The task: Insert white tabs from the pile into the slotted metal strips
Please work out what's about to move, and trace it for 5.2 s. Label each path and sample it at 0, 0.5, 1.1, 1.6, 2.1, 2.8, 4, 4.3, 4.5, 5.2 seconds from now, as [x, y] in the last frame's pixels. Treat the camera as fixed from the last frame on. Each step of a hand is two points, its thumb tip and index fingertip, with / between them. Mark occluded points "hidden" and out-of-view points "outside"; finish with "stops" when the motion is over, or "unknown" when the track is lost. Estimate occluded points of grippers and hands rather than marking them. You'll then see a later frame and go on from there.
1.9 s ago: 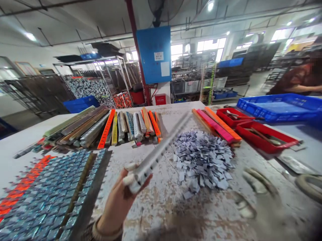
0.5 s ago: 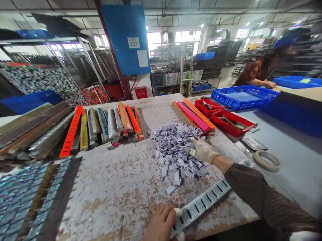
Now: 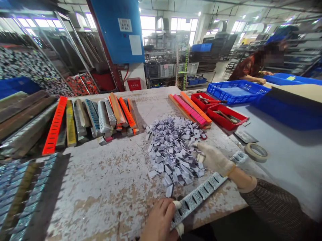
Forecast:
small white tab: hidden hidden [188, 189] [187, 207] outside [192, 217] hidden hidden hidden hidden
small white tab: hidden hidden hidden hidden hidden hidden hidden [185, 207] [188, 219] [193, 231]
left hand: [169, 230]/[178, 209] [175, 231]/[183, 211] [191, 200]/[185, 191] [192, 219]/[181, 232] outside outside/[172, 227] [171, 197]/[173, 190] [181, 210]/[182, 209] [189, 226]/[183, 228] [190, 226]/outside
right hand: [192, 153]/[190, 147] [191, 144]/[192, 142] [191, 188]/[192, 180] [195, 205]/[190, 201] [198, 239]/[192, 220] [192, 226]/[193, 231] [204, 211]/[203, 211] [193, 208]/[192, 200] [194, 215]/[190, 217] [201, 230]/[196, 221]

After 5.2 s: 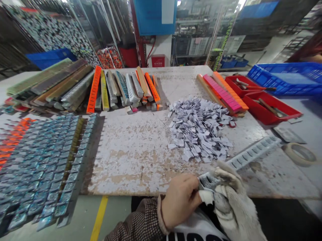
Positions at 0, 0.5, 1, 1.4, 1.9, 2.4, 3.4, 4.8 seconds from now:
small white tab: [209, 191] [216, 184] hidden hidden hidden hidden hidden hidden
small white tab: hidden hidden hidden hidden hidden [205, 179] [218, 181] hidden
left hand: [208, 185]/[192, 195] [204, 199]/[193, 182] [198, 199]/[191, 187] [197, 205]/[190, 186] [185, 151]/[186, 154] [210, 185]/[197, 189] [198, 170]/[190, 166] [220, 197]/[198, 201]
right hand: [217, 193]/[214, 185] [215, 187]/[214, 187] [205, 180]/[201, 179] [202, 182]/[201, 182] [223, 174]/[221, 177] [212, 179]/[212, 184] [223, 182]/[220, 181] [225, 187]/[218, 182]

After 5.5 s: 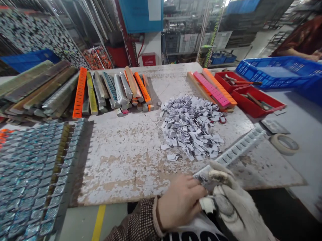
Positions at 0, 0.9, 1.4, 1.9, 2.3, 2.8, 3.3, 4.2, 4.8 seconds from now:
silver slotted metal strip: [225, 159] [219, 163] [221, 164] [221, 164] [221, 164] [219, 165] [218, 163] [219, 165] [221, 163]
small white tab: hidden [191, 165] [201, 179] [217, 197] [212, 194] hidden hidden hidden hidden
left hand: [213, 202]/[202, 203] [184, 169]/[183, 170] [202, 183]/[192, 188] [228, 211]/[200, 209] [213, 198]/[201, 201] [171, 159]/[172, 157] [180, 169]/[178, 169] [192, 182]/[190, 182] [193, 183]/[191, 183]
right hand: [220, 184]/[211, 173] [203, 180]/[204, 179] [211, 178]/[211, 182] unknown

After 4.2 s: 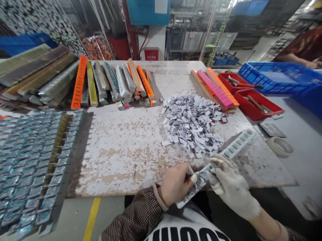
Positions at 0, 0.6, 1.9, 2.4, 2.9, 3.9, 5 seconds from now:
silver slotted metal strip: [219, 163] [221, 161] [221, 162] [221, 162] [218, 163] [210, 172] [210, 172]
small white tab: hidden hidden [235, 200] [226, 173] hidden hidden hidden
small white tab: hidden hidden hidden hidden hidden [202, 165] [210, 191]
left hand: [191, 178]/[190, 178] [192, 179]/[191, 179] [248, 208]/[211, 208] [199, 165]/[196, 159] [171, 140]/[173, 141] [194, 174]/[196, 171] [218, 200]/[200, 203]
right hand: [210, 173]/[210, 173] [207, 171]/[204, 171] [229, 200]/[226, 183] [232, 175]/[227, 174] [217, 168]/[210, 165] unknown

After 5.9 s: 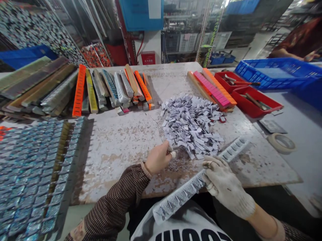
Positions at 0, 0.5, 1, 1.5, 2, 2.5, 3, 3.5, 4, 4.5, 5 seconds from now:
silver slotted metal strip: [205, 176] [209, 175] [209, 175] [208, 172] [205, 176] [206, 176] [211, 174] [211, 174] [208, 173] [206, 174] [215, 171]
small white tab: [176, 149] [204, 172] [226, 198] [220, 178] hidden hidden hidden hidden hidden hidden hidden
small white tab: hidden hidden hidden hidden [185, 148] [196, 161] [212, 180] [231, 192] [229, 171] hidden hidden
small white tab: hidden hidden hidden hidden hidden hidden hidden hidden hidden [188, 144] [211, 165]
left hand: [171, 154]/[170, 153] [210, 180]/[200, 172] [231, 210]/[204, 211] [206, 173]/[197, 171] [182, 151]/[185, 148] [200, 164]/[194, 161] [213, 183]/[197, 189] [234, 199]/[206, 200] [200, 163]/[196, 162] [186, 147]/[186, 147] [217, 167]/[205, 162]
right hand: [206, 176]/[204, 175] [214, 174]/[209, 166] [228, 194]/[221, 178] [228, 177]/[222, 175] [215, 169]/[210, 168] [214, 171]/[213, 170] [223, 180]/[218, 173] [239, 196]/[232, 179] [235, 173]/[233, 178] [219, 165]/[214, 165] [219, 161]/[214, 162]

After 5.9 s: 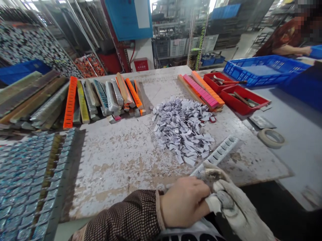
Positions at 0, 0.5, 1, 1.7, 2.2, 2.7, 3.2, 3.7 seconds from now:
silver slotted metal strip: [198, 174] [195, 179] [188, 181] [187, 180] [187, 180] [187, 181] [186, 184] [185, 185]
small white tab: hidden hidden [188, 157] [197, 178] [211, 192] [216, 173] hidden hidden
left hand: [220, 202]/[200, 206] [188, 162]/[191, 160] [188, 161]/[185, 159] [198, 184]/[185, 188] [211, 192]/[187, 196] [196, 172]/[195, 171] [190, 160]/[191, 159] [197, 166]/[197, 164]
right hand: [222, 192]/[212, 180] [217, 161]/[213, 159] [206, 166]/[204, 166] unknown

